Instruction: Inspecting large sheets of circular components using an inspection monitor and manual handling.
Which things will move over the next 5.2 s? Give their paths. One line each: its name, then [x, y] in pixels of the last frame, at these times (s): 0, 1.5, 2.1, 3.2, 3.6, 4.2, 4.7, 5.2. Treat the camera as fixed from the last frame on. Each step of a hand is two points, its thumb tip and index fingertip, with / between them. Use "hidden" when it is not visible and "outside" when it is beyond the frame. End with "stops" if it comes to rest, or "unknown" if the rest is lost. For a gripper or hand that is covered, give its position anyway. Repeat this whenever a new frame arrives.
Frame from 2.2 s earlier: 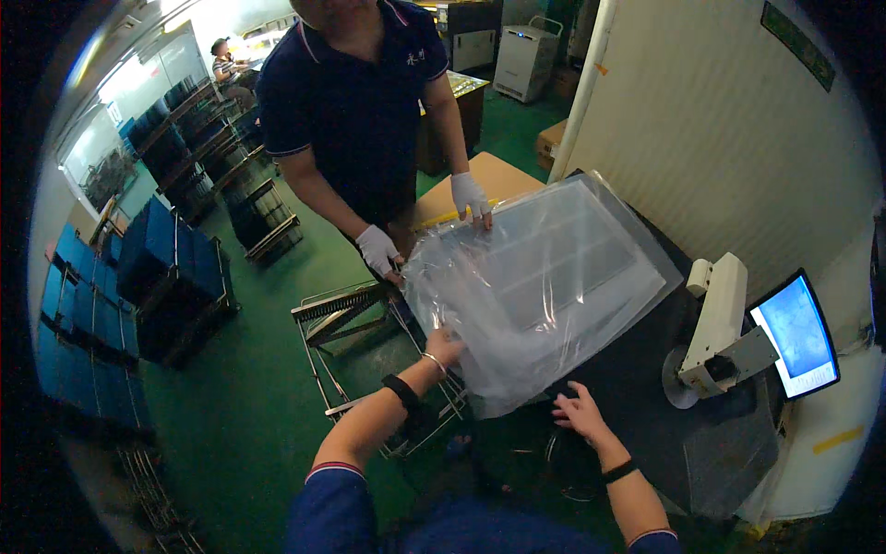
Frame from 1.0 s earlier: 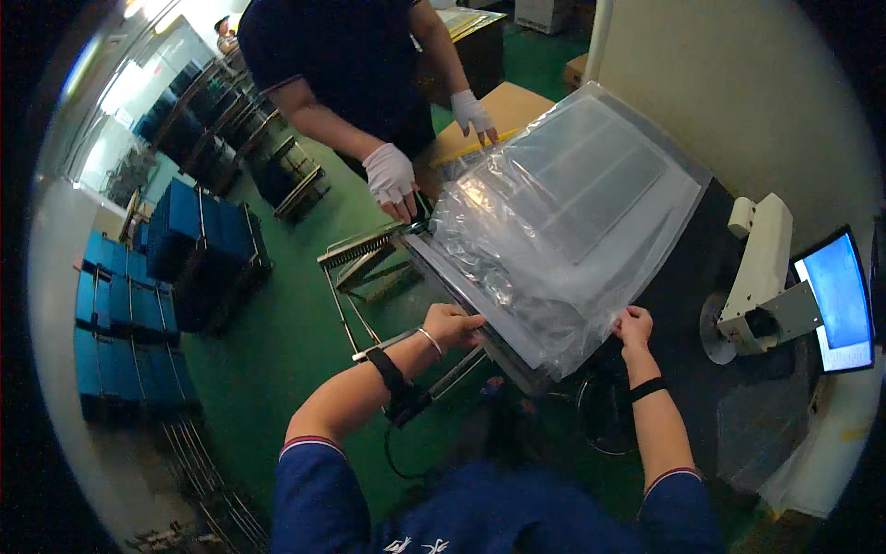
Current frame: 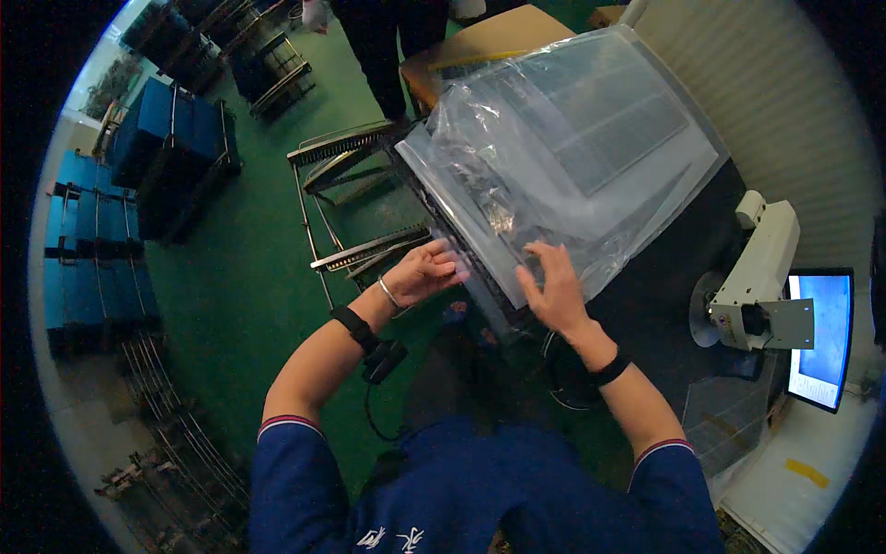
clear plastic bag of sheets: [568, 166] [570, 157] [594, 145] [607, 140] [577, 152] [575, 142] [678, 140] [678, 140]
clear sheet with large black circles: hidden hidden [482, 214] [481, 205] [460, 237] [396, 250] [127, 352] [94, 421]
left hand: [455, 267]/[453, 250] [468, 246]/[471, 247] [446, 245]/[445, 248] [453, 220]/[445, 222] [441, 200]/[427, 202] [285, 216]/[284, 228] unknown
right hand: [524, 274]/[531, 252] [513, 270]/[517, 239] [577, 208]/[578, 203] [610, 179]/[596, 180] [522, 237]/[528, 217] [532, 231]/[533, 223] [456, 273]/[455, 260] [386, 319]/[383, 340]

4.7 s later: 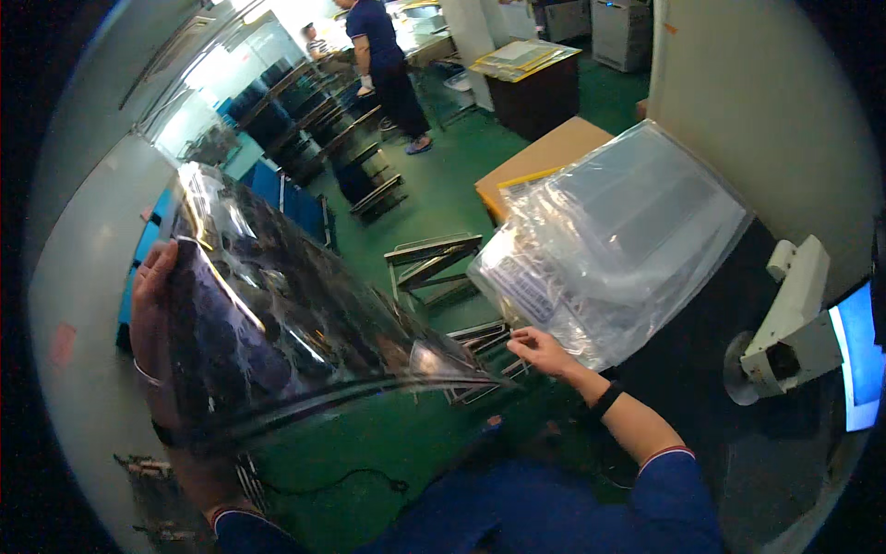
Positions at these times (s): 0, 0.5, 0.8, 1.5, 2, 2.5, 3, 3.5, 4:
clear sheet with large black circles: [284, 319] [235, 344] [364, 340] [586, 244] [556, 284] [554, 290] [550, 295] [541, 291] [661, 330]
clear sheet with small black circles: hidden hidden hidden [598, 238] [553, 256] [534, 254] [523, 258] [504, 255] [534, 252]
left hand: [173, 247]/[184, 250] [90, 239]/[113, 238] [116, 232]/[132, 230] [417, 233]/[418, 241] [437, 293]/[438, 298] [441, 294]/[440, 301] [443, 299]/[442, 305] [445, 303]/[443, 309] [455, 307]/[451, 309]
right hand: [509, 344]/[512, 337] [454, 375]/[449, 389] [541, 317]/[528, 301] [732, 290]/[730, 299] [655, 335]/[654, 327] [654, 326]/[659, 316] [656, 329]/[662, 320] [656, 332]/[662, 324] [713, 363]/[716, 359]

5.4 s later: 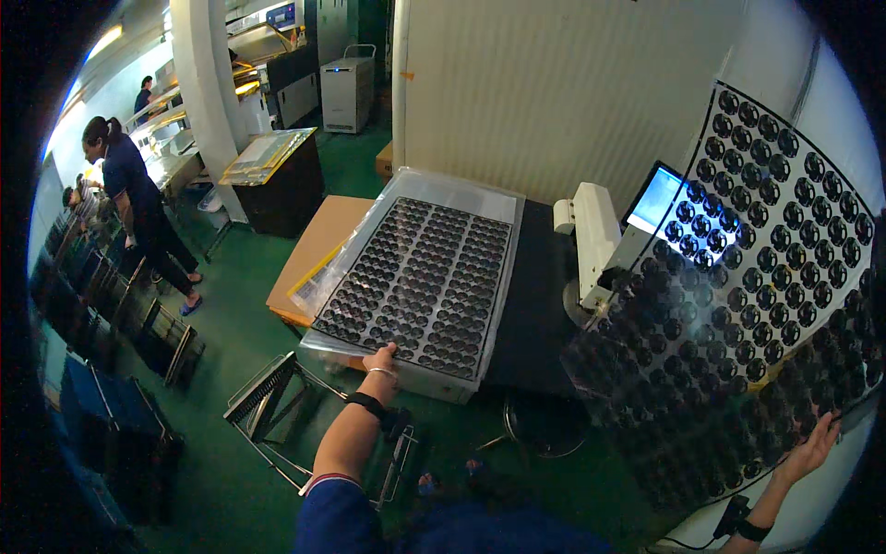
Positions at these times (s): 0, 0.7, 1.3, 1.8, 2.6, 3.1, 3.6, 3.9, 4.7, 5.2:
clear sheet with large black circles: [741, 305] [742, 249] [726, 242] [726, 245] [708, 241] [704, 240] [699, 240] [690, 246] [720, 261] [632, 285]
clear sheet with small black circles: [418, 284] [380, 278] stops
left hand: [392, 343]/[383, 348] [450, 349]/[443, 325] [447, 311]/[449, 300] [417, 341]/[412, 336] [399, 356]/[393, 349] [389, 363]/[382, 356] [383, 369]/[378, 362] [384, 370]/[378, 359] [439, 366]/[434, 321] [387, 364]/[410, 307]
right hand: [827, 422]/[833, 411] [827, 392]/[831, 376] [806, 379]/[813, 375] [796, 373]/[806, 367] [786, 362]/[788, 353] [784, 359]/[786, 347] [780, 354]/[782, 337] [782, 352]/[784, 343] [786, 352]/[785, 336] [802, 258]/[804, 233]

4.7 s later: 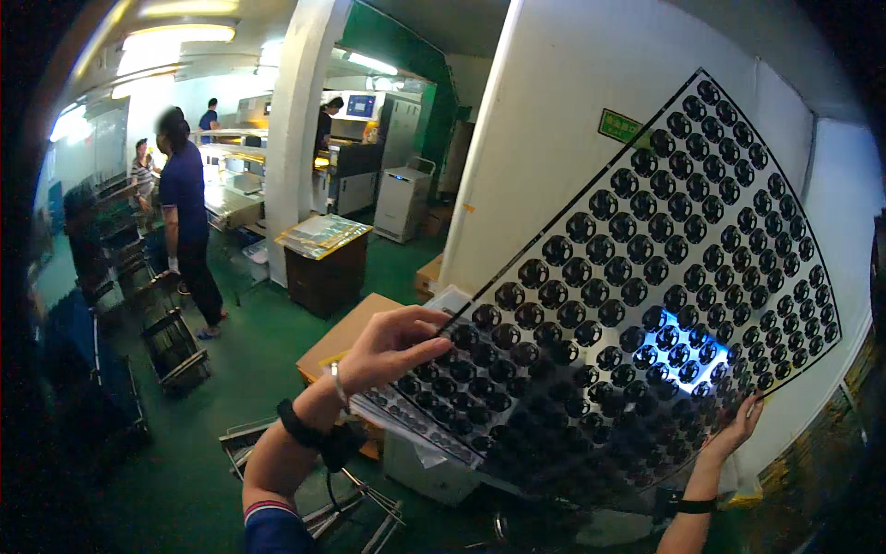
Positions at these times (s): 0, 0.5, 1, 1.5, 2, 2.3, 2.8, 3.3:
clear sheet with large black circles: [653, 302] [575, 306] [524, 280] [454, 242] [455, 255] [462, 259] [458, 254] [449, 242]
left hand: [444, 344]/[447, 322] [422, 293]/[439, 281] [398, 221]/[404, 210] [311, 240]/[305, 229] [316, 274]/[301, 259] [326, 278]/[309, 261] [321, 288]/[306, 269] [317, 286]/[299, 263]
right hand: [757, 396]/[758, 389] [752, 304]/[754, 286] [759, 286]/[780, 259] [594, 330]/[590, 305] [610, 326]/[614, 301] [614, 329]/[621, 304] [611, 334]/[623, 309] [606, 343]/[620, 318]

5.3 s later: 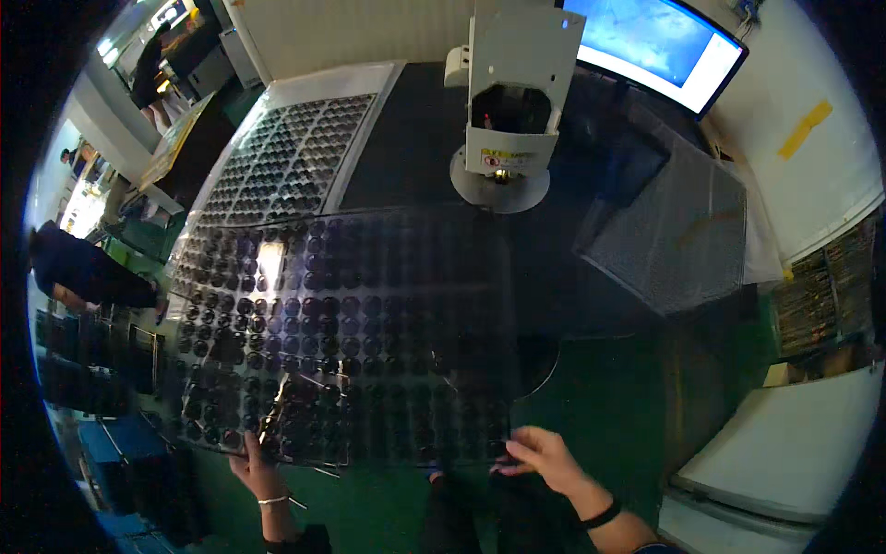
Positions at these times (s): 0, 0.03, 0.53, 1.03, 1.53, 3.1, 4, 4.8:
clear sheet with large black circles: [339, 339] [340, 338] [364, 310] [373, 302] [378, 301] [390, 310] [396, 340] [419, 332]
left hand: [250, 432]/[250, 430] [249, 434]/[250, 433] [254, 420]/[247, 411] [261, 408]/[259, 402] [265, 406]/[260, 400] [280, 414]/[274, 407] [290, 440]/[280, 429] [309, 435]/[303, 424]
right hand: [511, 432]/[505, 425] [512, 438]/[506, 431] [534, 425]/[536, 409] [539, 403]/[551, 381] [542, 403]/[555, 380] [549, 404]/[560, 383] [547, 438]/[548, 432] [567, 423]/[572, 409]

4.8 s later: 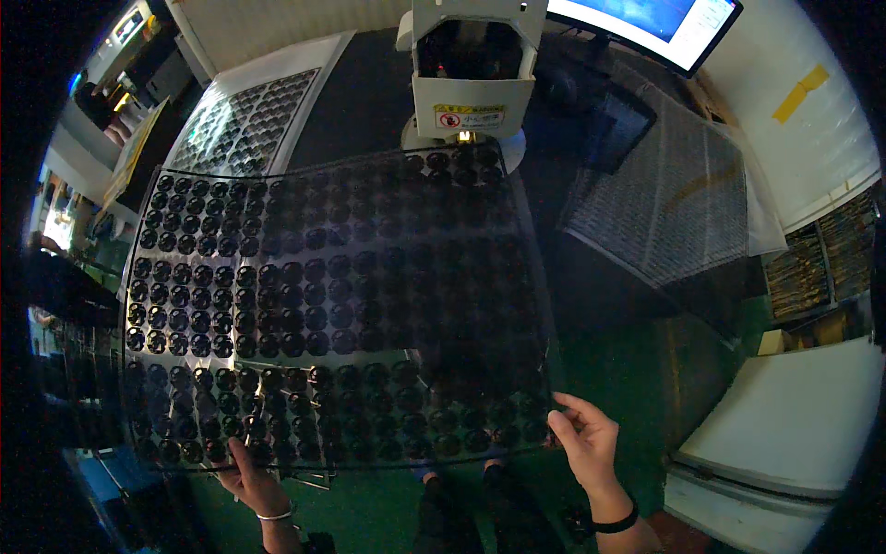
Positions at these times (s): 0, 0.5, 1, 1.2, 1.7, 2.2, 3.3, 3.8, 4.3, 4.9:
clear sheet with large black circles: [339, 305] [336, 303] [334, 302] [338, 303] [342, 301] [344, 300] [374, 314] [399, 302] [403, 296] [402, 294]
left hand: [231, 443]/[227, 430] [231, 440]/[226, 426] [229, 440]/[228, 429] [233, 437]/[230, 428] [233, 435]/[235, 427] [234, 434]/[234, 426] [241, 445]/[222, 431] [254, 436]/[232, 418] [257, 427]/[231, 408] [258, 425]/[233, 405]
right hand: [553, 415]/[557, 396] [553, 409]/[556, 389] [555, 410]/[558, 391] [560, 411]/[562, 391] [561, 409]/[564, 390] [561, 406]/[565, 386] [581, 432]/[588, 412] [613, 409]/[617, 393] [615, 403]/[619, 385] [616, 399]/[620, 381]

